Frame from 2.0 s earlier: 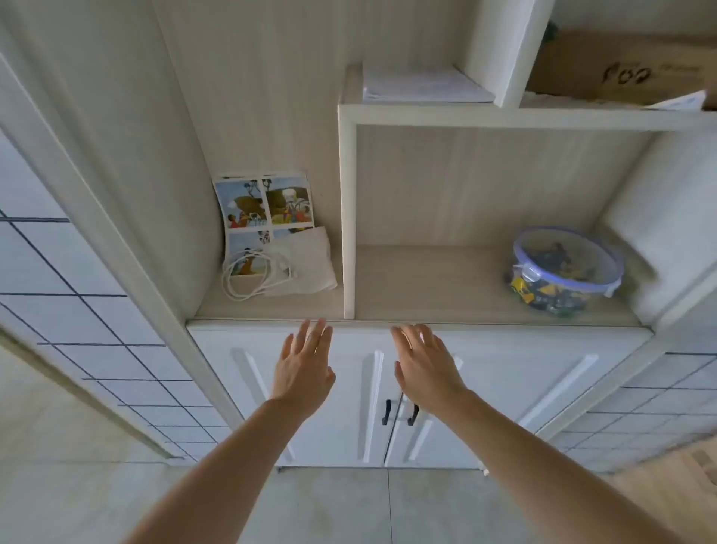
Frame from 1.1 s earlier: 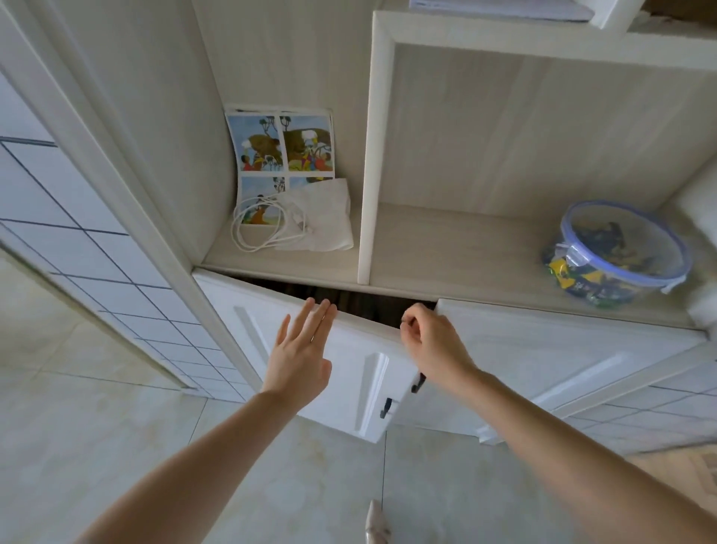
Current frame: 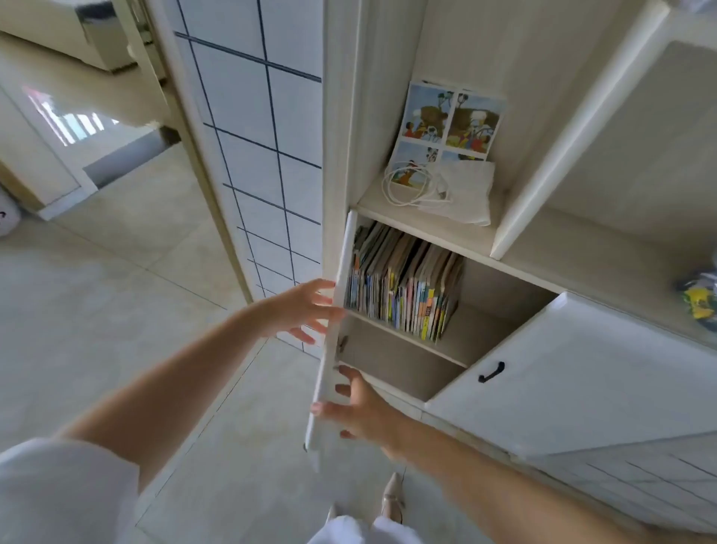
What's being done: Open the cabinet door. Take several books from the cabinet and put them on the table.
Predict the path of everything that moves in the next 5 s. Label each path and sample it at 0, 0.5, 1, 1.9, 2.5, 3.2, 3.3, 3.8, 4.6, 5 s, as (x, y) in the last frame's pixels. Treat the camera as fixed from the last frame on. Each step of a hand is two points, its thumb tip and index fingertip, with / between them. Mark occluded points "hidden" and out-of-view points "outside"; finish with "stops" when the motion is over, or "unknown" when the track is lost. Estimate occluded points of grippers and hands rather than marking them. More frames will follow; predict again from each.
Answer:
white cabinet door with black handle: (332, 331) (285, 338) (272, 338) (328, 306) stops
stack of books with blue cartoon chicken cover: (444, 298) (444, 298) (444, 298) (444, 298) (443, 286) (457, 287) (452, 286) (453, 297) (424, 330) (418, 338)
left hand: (343, 317)/(337, 287) (273, 304)/(278, 299) (271, 271)/(273, 261) (436, 336)/(430, 322) (437, 321)/(427, 301) (459, 322)/(438, 302) (454, 317)/(436, 301) (457, 329)/(435, 315) (424, 357)/(410, 349) (415, 354)/(404, 342)
right hand: (309, 404)/(334, 368) (205, 361)/(249, 346) (344, 364)/(358, 359) (452, 303)/(450, 314) (425, 282)/(432, 290) (446, 289)/(449, 293) (442, 285)/(445, 290) (439, 308)/(447, 308) (447, 316)/(444, 315) (431, 334)/(430, 311)

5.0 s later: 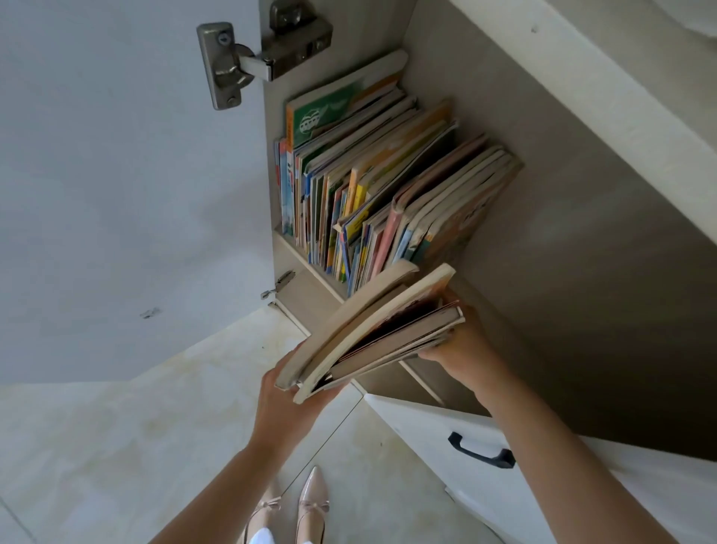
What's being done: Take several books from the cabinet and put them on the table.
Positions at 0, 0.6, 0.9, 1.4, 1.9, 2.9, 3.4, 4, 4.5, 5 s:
stack of books with blue cartoon chicken cover: (375, 333) (360, 319) (358, 314) (306, 432) hidden hidden hidden hidden hidden hidden
left hand: (345, 378)/(333, 342) (329, 361)/(317, 321) (326, 358)/(316, 311) (251, 488)/(249, 425) unknown
right hand: (398, 345)/(418, 294) (391, 351)/(401, 305) (404, 350)/(402, 314) (369, 427)/(360, 381) unknown

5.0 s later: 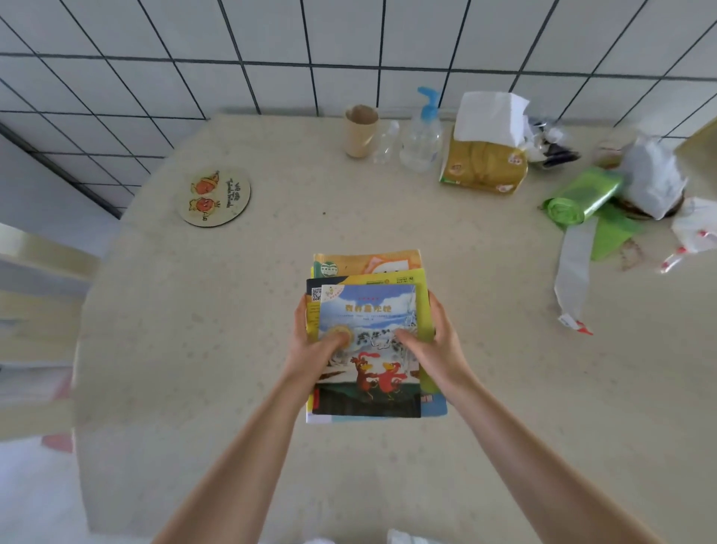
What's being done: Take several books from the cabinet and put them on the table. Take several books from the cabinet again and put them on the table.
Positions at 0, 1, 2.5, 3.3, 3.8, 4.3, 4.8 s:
stack of books with blue cartoon chicken cover: (370, 339) (383, 342) (368, 336) (354, 339) (354, 339) hidden hidden
left hand: (348, 336)/(322, 297) (349, 368)/(324, 320) (351, 349)/(331, 334) (368, 380)/(376, 357) outside outside unknown
right hand: (395, 333)/(418, 291) (413, 375)/(413, 345) (392, 334)/(405, 320) (442, 417)/(458, 388) outside outside unknown

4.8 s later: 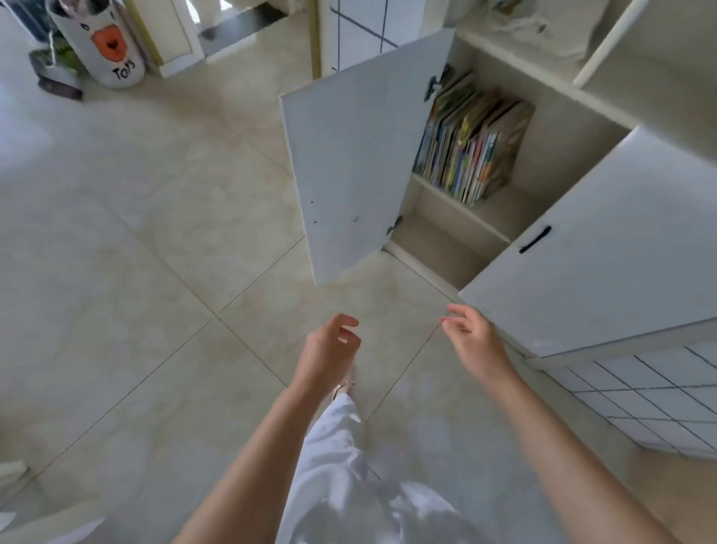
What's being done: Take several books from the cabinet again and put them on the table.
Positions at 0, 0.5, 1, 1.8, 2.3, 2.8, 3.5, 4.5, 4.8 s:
stack of books with orange Chinese textbook cover: (499, 151) (499, 151) (499, 151) (507, 153) (516, 168) (522, 162) (471, 194) (467, 208) (461, 208)
left hand: (349, 340)/(361, 327) (419, 211)/(427, 208) (467, 165)/(466, 160) (486, 168)/(460, 143) (490, 181)/(477, 150) (506, 172)/(494, 159) (471, 194)/(462, 184) (458, 193)/(450, 180) (455, 188)/(450, 175)
right hand: (445, 323)/(446, 309) (485, 193)/(485, 192) (516, 134)/(515, 133) (488, 122)/(496, 136) (507, 139)/(507, 152) (505, 136)/(511, 145) (515, 145)/(502, 153) (496, 189)/(494, 177) (495, 187)/(495, 169)

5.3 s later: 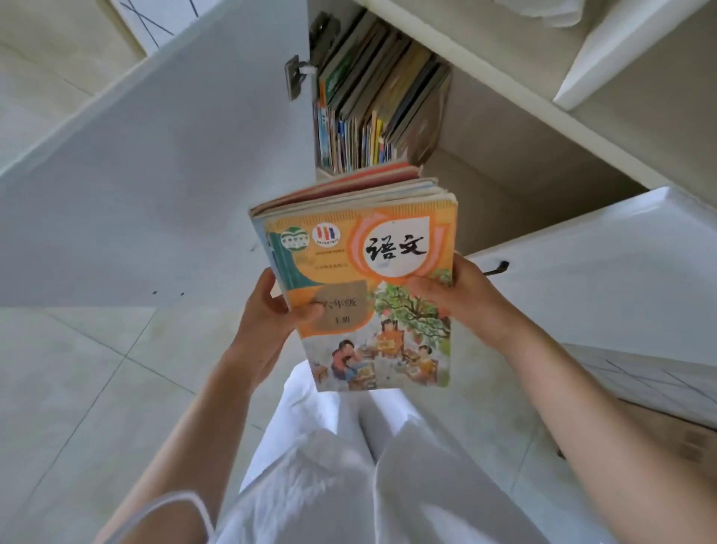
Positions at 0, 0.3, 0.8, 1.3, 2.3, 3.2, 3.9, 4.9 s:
stack of books with orange Chinese textbook cover: (364, 286) (375, 333) (354, 445) outside outside outside outside outside
left hand: (324, 314)/(305, 270) (329, 344)/(308, 331) (325, 530)/(279, 519) outside outside unknown
right hand: (403, 277)/(401, 249) (406, 311)/(403, 285) (380, 451)/(347, 397) outside outside unknown

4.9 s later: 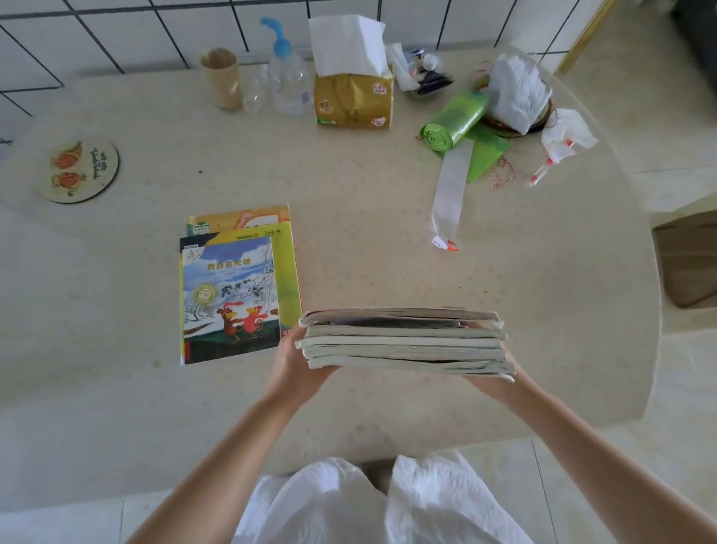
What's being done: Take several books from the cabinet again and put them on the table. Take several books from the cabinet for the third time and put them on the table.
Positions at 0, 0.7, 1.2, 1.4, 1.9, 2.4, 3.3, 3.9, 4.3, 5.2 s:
stack of books with orange Chinese textbook cover: (403, 342) (329, 291) (240, 279) (240, 275) (242, 274) (239, 279) (239, 279) hidden hidden hidden
left hand: (345, 355)/(340, 324) (282, 327)/(255, 296) (189, 292)/(176, 283) (190, 288)/(177, 280) (184, 277)/(180, 271) (177, 286)/(180, 269) (490, 540)/(507, 539) outside outside outside
right hand: (443, 369)/(454, 334) (357, 292)/(370, 294) (252, 262)/(275, 268) (249, 257)/(276, 268) (258, 257)/(273, 268) (289, 276)/(305, 259) outside outside outside unknown

